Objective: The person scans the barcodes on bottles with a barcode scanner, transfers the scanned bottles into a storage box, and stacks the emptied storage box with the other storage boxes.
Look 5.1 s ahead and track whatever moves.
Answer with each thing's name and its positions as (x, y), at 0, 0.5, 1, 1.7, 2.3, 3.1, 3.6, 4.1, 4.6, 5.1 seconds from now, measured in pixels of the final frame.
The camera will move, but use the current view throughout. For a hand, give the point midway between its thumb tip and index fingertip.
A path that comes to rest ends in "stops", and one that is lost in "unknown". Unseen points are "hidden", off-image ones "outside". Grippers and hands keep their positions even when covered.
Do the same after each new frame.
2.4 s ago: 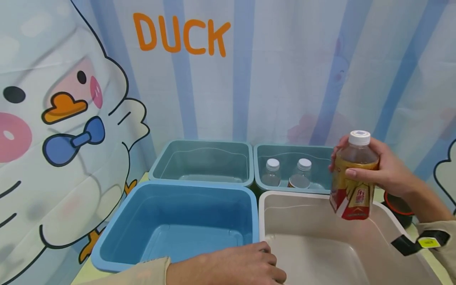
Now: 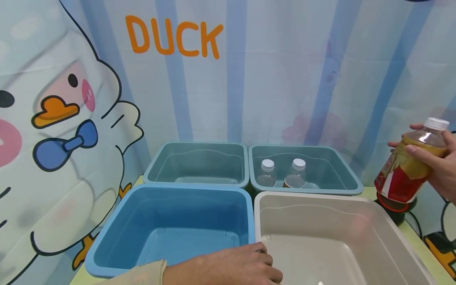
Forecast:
tea bottle with red and gold label: (410, 164) (411, 166) (410, 169) (408, 176) (402, 184) (398, 187) (402, 183) (405, 171) (383, 153) (352, 146)
right hand: (390, 137) (396, 139) (402, 144) (403, 153) (395, 160) (389, 163) (393, 159) (392, 147) (369, 132) (334, 129)

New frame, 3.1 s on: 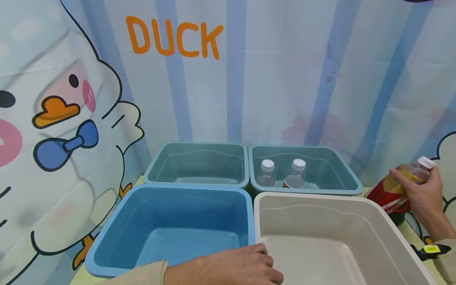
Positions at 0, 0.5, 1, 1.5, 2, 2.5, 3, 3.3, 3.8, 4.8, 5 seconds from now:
tea bottle with red and gold label: (398, 188) (402, 183) (404, 171) (383, 154) (351, 146) (318, 146) (287, 144) (264, 147) (242, 152) (214, 155) (212, 156)
right hand: (389, 163) (393, 159) (392, 147) (369, 132) (334, 129) (298, 136) (269, 139) (248, 144) (223, 152) (195, 157) (193, 160)

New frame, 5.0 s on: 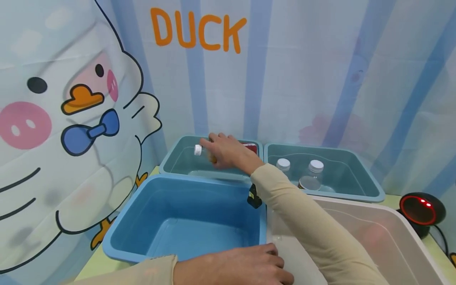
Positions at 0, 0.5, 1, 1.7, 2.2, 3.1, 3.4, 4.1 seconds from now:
tea bottle with red and gold label: (228, 153) (226, 156) (221, 166) (227, 178) stops
right hand: (208, 155) (207, 159) (207, 160) (210, 158) (216, 155) (249, 147) (274, 148) (329, 165)

